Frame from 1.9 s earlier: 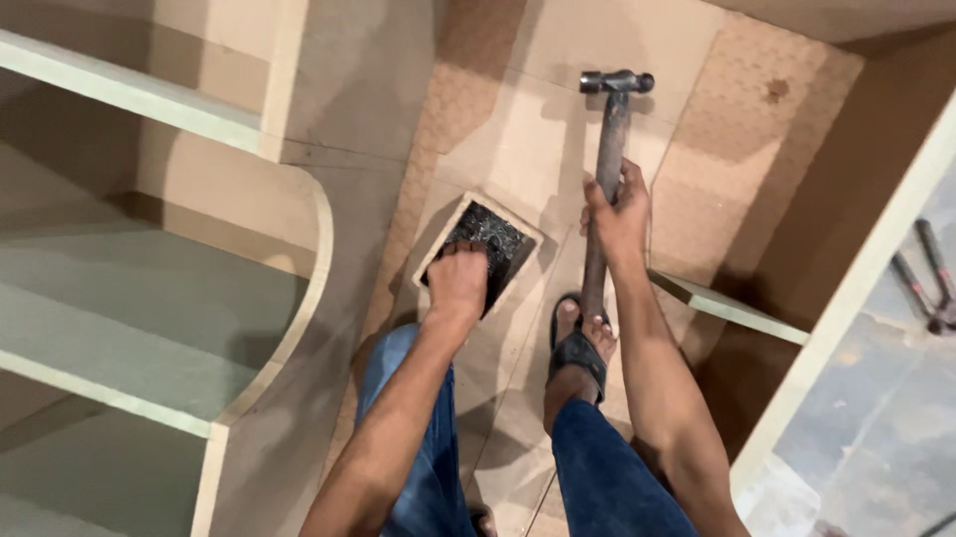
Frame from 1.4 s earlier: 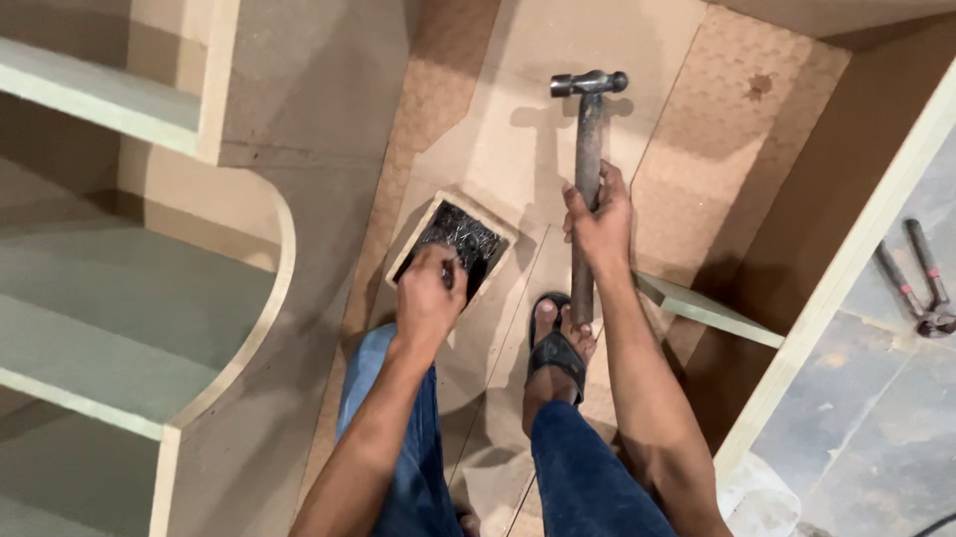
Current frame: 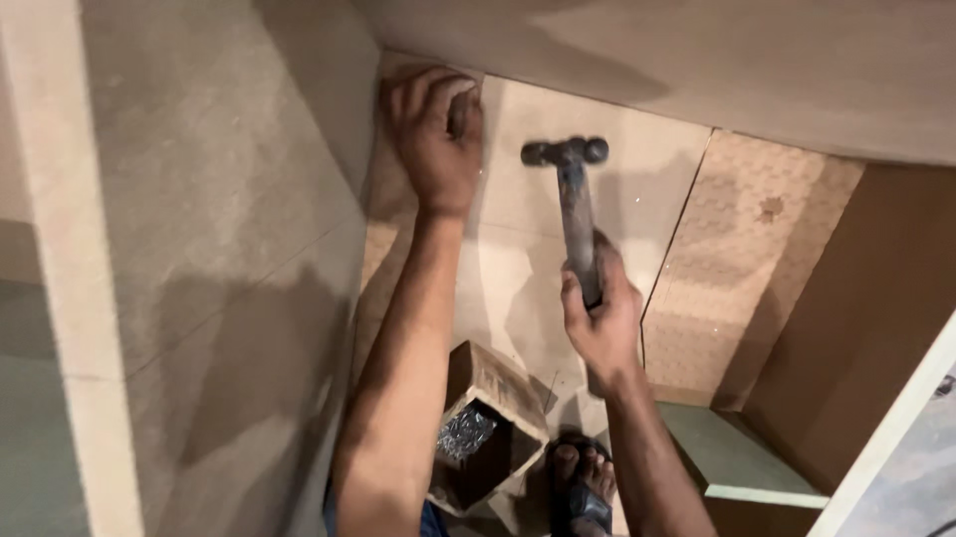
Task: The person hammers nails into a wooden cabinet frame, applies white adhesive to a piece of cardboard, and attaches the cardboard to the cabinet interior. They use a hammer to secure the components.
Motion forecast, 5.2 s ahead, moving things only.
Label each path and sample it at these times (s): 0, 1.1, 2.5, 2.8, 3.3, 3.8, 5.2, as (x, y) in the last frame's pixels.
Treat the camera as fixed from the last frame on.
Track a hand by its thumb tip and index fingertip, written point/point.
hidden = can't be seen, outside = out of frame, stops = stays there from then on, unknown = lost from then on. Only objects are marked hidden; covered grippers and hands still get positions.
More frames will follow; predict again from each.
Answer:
ball-peen hammer: (578, 231) (539, 166) (536, 153) (531, 147) (526, 150) (513, 159) (519, 150)
left hand: (471, 96)/(467, 82) (470, 100)/(466, 84) (451, 194)/(444, 146) stops
right hand: (571, 271)/(591, 225) (551, 229)/(560, 170) (542, 213)/(553, 154) (549, 214)/(555, 157) (539, 220)/(546, 162) (537, 219)/(538, 163) (536, 205)/(539, 150)

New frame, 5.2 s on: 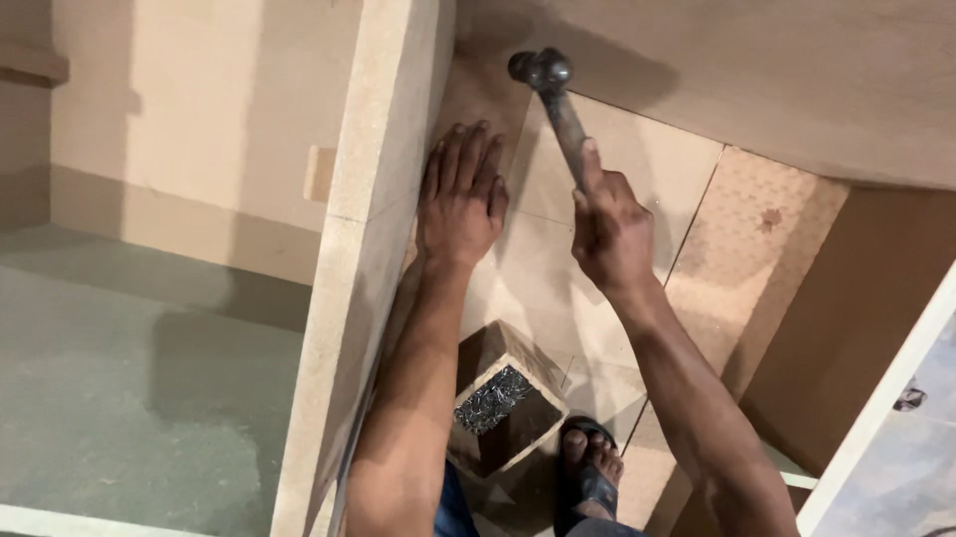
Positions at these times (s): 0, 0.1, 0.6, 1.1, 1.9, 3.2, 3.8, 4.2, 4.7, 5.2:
ball-peen hammer: (569, 139) (579, 128) (565, 130) (570, 234) (581, 239) (574, 200) (526, 108) (533, 110) (546, 141) (515, 123)
small metal nail: hidden hidden hidden hidden (502, 384) (454, 69) hidden hidden hidden hidden
left hand: (495, 176)/(494, 133) (495, 176)/(494, 133) (497, 181)/(495, 138) (519, 387)/(508, 381) (497, 391)/(495, 364) (457, 80)/(446, 62) (463, 77)/(445, 71) (466, 89)/(447, 91) (493, 217)/(491, 173) (494, 224)/(487, 175)
right hand: (577, 190)/(589, 138) (583, 188)/(596, 136) (582, 184)/(578, 130) (560, 264)/(561, 242) (571, 261)/(573, 236) (564, 228)/(566, 195) (553, 157)/(541, 98) (565, 165)/(554, 109) (562, 189)/(562, 128) (544, 179)/(526, 121)

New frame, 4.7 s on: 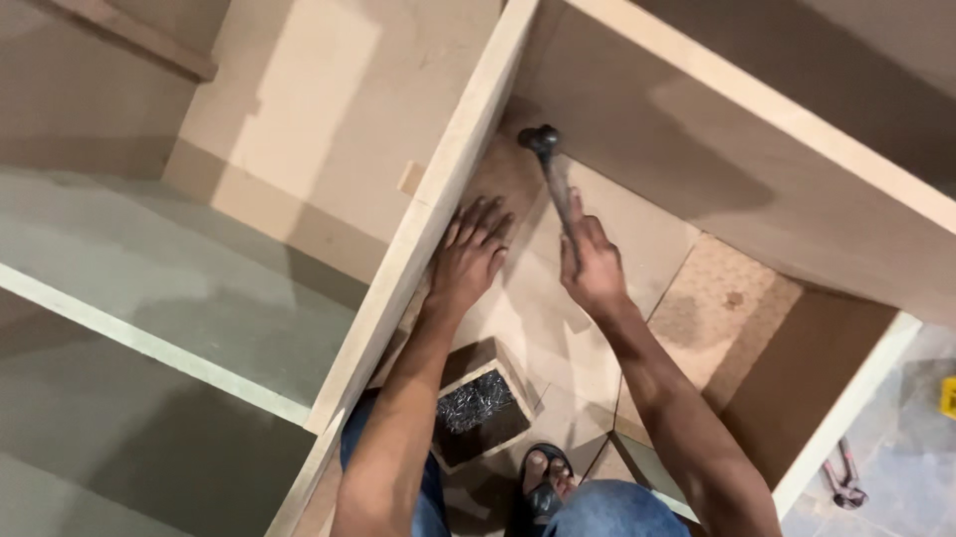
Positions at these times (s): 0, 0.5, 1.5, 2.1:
ball-peen hammer: (560, 197) (539, 179) (537, 180) (548, 173)
right hand: (566, 236)/(573, 189) (553, 226)/(548, 179) (552, 226)/(550, 181) (554, 223)/(559, 177)

